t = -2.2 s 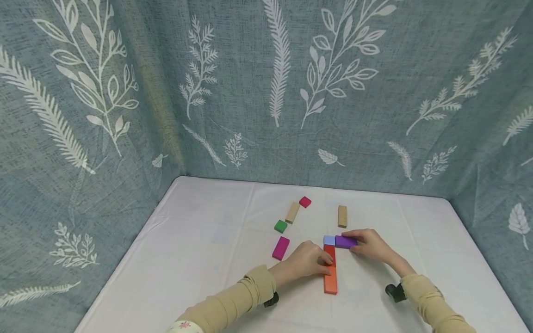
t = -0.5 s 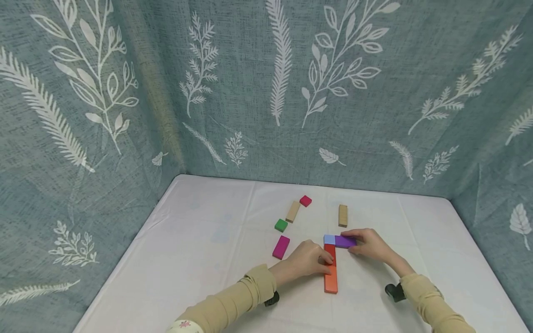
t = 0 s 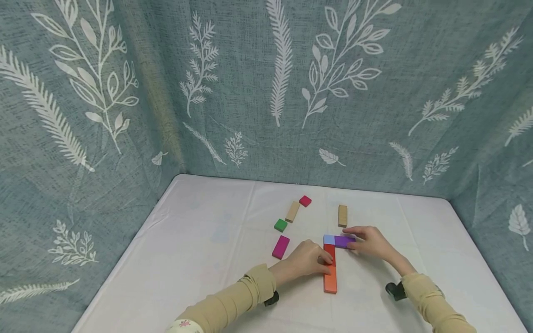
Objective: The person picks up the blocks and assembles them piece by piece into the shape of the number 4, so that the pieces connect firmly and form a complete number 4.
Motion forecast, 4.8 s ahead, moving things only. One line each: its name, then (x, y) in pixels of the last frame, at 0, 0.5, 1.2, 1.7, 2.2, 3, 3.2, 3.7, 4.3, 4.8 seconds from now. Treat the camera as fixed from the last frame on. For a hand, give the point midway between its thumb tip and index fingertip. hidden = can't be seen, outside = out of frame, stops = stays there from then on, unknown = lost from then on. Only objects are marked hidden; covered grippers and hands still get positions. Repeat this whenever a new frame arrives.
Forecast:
natural wood rectangular block: (342, 216) (342, 216) (342, 216) (342, 216) (342, 216) (341, 218) (342, 217) (343, 213) (344, 202) (339, 193)
right hand: (332, 236) (332, 227) (341, 213) (337, 213) (332, 216) (331, 216) (332, 216) (334, 210) (335, 200) (330, 193)

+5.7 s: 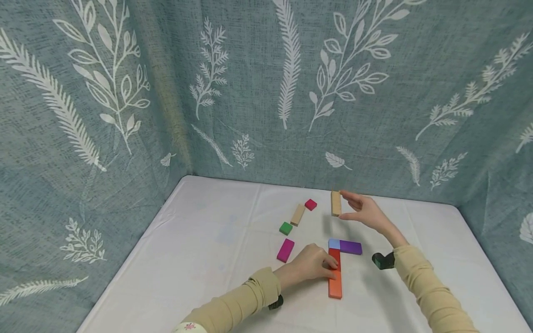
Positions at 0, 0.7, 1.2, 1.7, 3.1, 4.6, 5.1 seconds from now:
natural wood rectangular block: (336, 203) (335, 218) (334, 223) (334, 226) stops
right hand: (327, 202) (326, 216) (325, 222) (324, 224) (324, 226) (325, 219) (327, 215)

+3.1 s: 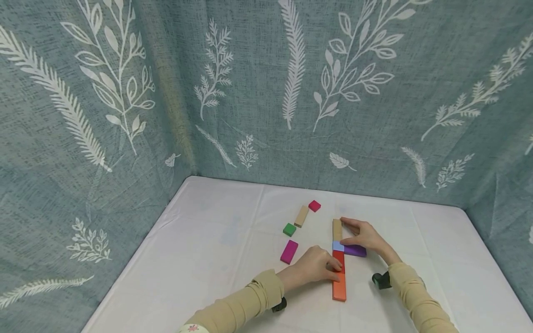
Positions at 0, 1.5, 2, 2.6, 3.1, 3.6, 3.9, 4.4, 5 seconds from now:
right hand: (328, 227) (329, 220) (332, 216) (334, 219) (335, 225) (335, 235) (333, 244) (329, 250) (328, 252)

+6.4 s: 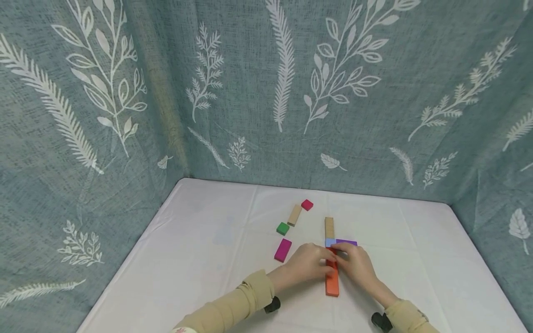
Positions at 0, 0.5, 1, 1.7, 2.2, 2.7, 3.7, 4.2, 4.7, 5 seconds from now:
magenta rectangular block: (283, 250) (283, 250) (283, 250) (283, 250) (284, 248) (286, 248) (288, 246) (288, 238) (289, 232) (295, 230)
left hand: (323, 262) (315, 247) (301, 235) (275, 234) (276, 245) (277, 246) (277, 244) (279, 237) (280, 231) (285, 228)

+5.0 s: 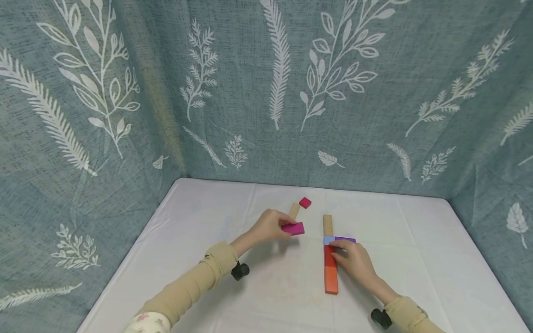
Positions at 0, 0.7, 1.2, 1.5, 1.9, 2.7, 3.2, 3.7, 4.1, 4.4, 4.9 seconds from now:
magenta rectangular block: (292, 229) (306, 231) (311, 233) (312, 235) (313, 238) stops
left hand: (283, 228) (296, 229) (302, 231) (302, 233) (303, 235) (304, 238) (304, 239) (305, 239) (306, 238) (307, 235) (301, 225)

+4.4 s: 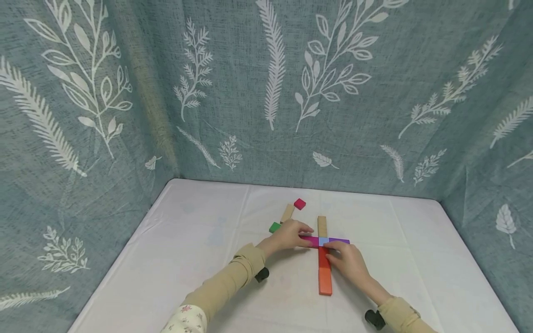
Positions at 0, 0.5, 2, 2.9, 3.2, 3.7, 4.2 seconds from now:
left hand: (301, 236) (296, 226) (265, 207) (266, 225) stops

